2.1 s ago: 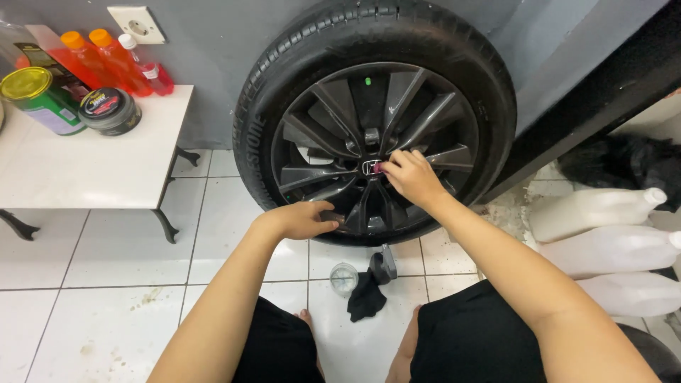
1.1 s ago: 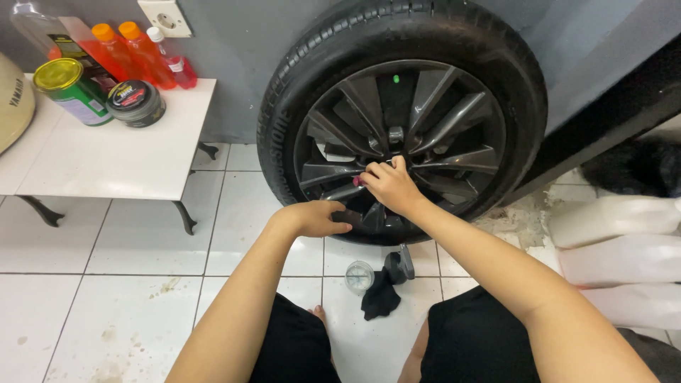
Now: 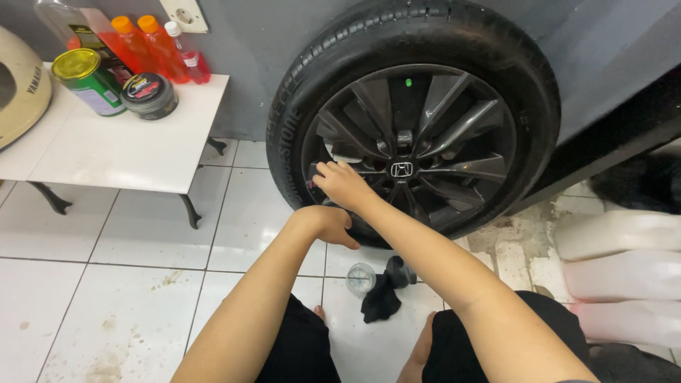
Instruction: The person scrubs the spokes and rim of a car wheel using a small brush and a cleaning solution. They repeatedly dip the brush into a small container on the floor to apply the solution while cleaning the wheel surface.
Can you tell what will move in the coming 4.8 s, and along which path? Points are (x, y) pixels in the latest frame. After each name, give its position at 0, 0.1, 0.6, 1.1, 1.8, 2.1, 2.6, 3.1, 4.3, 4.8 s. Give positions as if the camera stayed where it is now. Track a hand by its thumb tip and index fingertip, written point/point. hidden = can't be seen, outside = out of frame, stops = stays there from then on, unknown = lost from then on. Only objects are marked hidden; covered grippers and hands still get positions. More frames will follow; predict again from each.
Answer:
small magenta scrubbing pad: (313, 183) (315, 171) (377, 169) (399, 185) (392, 188) (384, 198) (381, 205) (407, 204) (428, 176) (445, 155)
left hand: (354, 246)/(344, 226) (356, 240)/(345, 222) (356, 234)/(347, 218) (355, 229)/(348, 212) stops
right hand: (320, 181)/(320, 182) (324, 173)/(324, 172) (387, 176)/(387, 174) (409, 187)/(407, 186) (400, 192)/(402, 191) (391, 200)/(396, 201) (388, 202)/(389, 204) (415, 206)/(415, 206) (431, 179)/(432, 174) (447, 157)/(448, 151)

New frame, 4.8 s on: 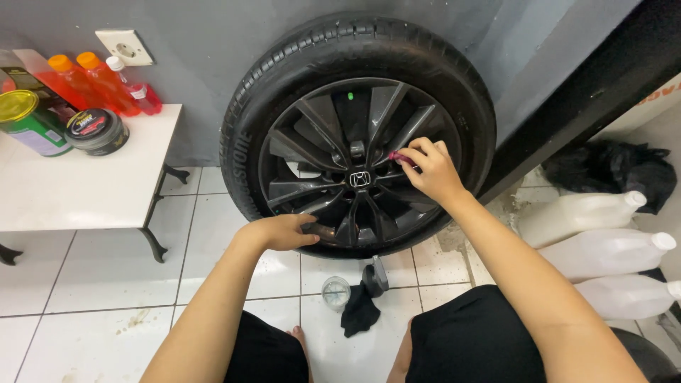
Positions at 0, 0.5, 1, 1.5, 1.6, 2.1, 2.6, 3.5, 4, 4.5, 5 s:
small magenta scrubbing pad: (398, 157) (403, 129) (388, 150) (420, 109) (413, 119) (427, 132) (432, 124) (415, 133) (396, 150) (411, 138) (412, 128)
right hand: (401, 160)/(399, 153) (405, 135)/(406, 130) (391, 155)/(391, 148) (421, 117)/(423, 110) (414, 126)/(416, 120) (425, 135)/(429, 129) (429, 128)/(432, 122) (419, 133)/(411, 131) (398, 154)/(390, 154) (400, 148)/(403, 138) (414, 132)/(413, 125)

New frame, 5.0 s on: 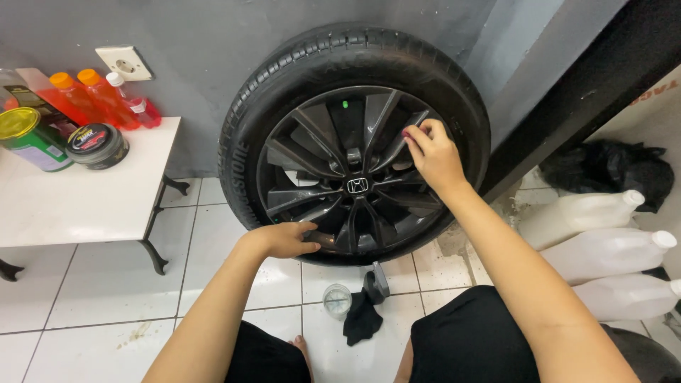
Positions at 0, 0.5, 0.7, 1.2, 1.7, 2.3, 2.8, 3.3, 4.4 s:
small magenta scrubbing pad: (406, 134) (384, 159) (406, 132) (416, 117) (379, 95) (361, 138) (369, 123) (364, 105) (313, 119)
right hand: (409, 138)/(408, 131) (385, 162)/(383, 159) (407, 139)/(407, 134) (414, 123)/(415, 117) (380, 100)/(381, 97) (363, 136)/(366, 137) (370, 126)/(374, 123) (365, 107)/(368, 104) (320, 120)/(316, 116)

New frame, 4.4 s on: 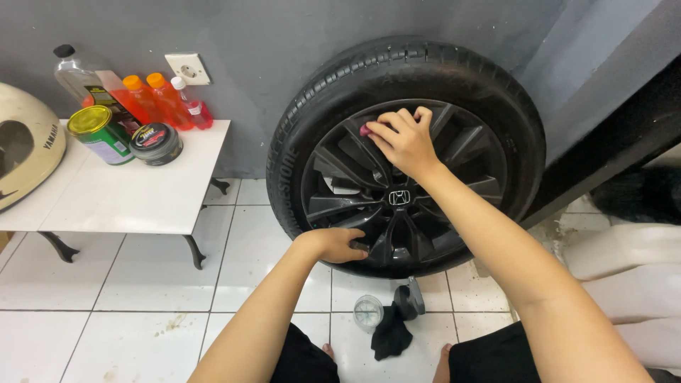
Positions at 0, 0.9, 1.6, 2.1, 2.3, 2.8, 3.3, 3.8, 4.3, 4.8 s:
small magenta scrubbing pad: (365, 130) (345, 134) (357, 117) (477, 117) (496, 144) (473, 194) (475, 184) (441, 195) (439, 191) (412, 199)
right hand: (372, 132)/(369, 127) (352, 133)/(351, 132) (363, 119)/(359, 118) (479, 120)/(478, 119) (499, 149)/(499, 145) (475, 198)/(476, 195) (475, 187)/(476, 183) (444, 197)/(444, 194) (440, 194)/(440, 190) (417, 198)/(414, 194)

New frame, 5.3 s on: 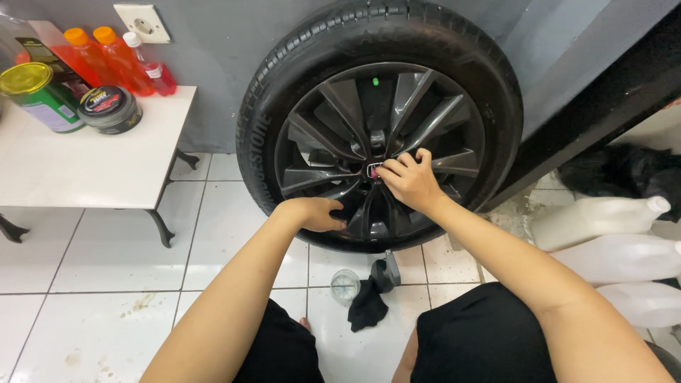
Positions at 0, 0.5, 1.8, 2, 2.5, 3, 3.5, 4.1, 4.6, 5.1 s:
small magenta scrubbing pad: (377, 172) (376, 168) (293, 166) (292, 163) (316, 169) (339, 175) (355, 186) (355, 189) (355, 191) (360, 203)
left hand: (340, 223)/(337, 206) (334, 226)/(329, 208) (329, 242)/(318, 235) (329, 241)/(319, 234) (328, 240)/(318, 231) (327, 239)/(319, 223) (319, 234)/(312, 221) (307, 237)/(301, 226) (317, 235)/(308, 223) (317, 232)/(311, 216)
right hand: (382, 172)/(380, 170) (383, 168)/(380, 165) (300, 168)/(296, 165) (301, 165)/(297, 160) (295, 181)/(295, 181) (349, 178)/(350, 177) (359, 184)/(359, 184) (312, 211)/(311, 212) (366, 189)/(361, 190) (367, 203)/(364, 203)

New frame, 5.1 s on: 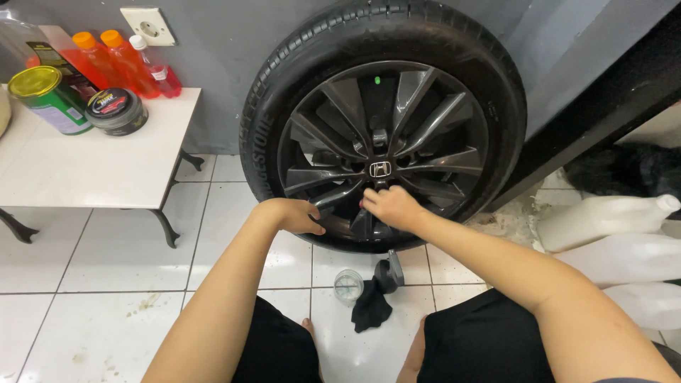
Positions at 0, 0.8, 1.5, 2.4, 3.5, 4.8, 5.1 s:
small magenta scrubbing pad: (363, 203) hidden hidden hidden (380, 195) (375, 166) (379, 170)
right hand: (371, 203)/(367, 204) (381, 212)/(378, 213) (408, 229)/(408, 231) (407, 223)/(408, 227) (385, 194)/(386, 196) (381, 166)/(379, 167) (379, 174)/(378, 170)

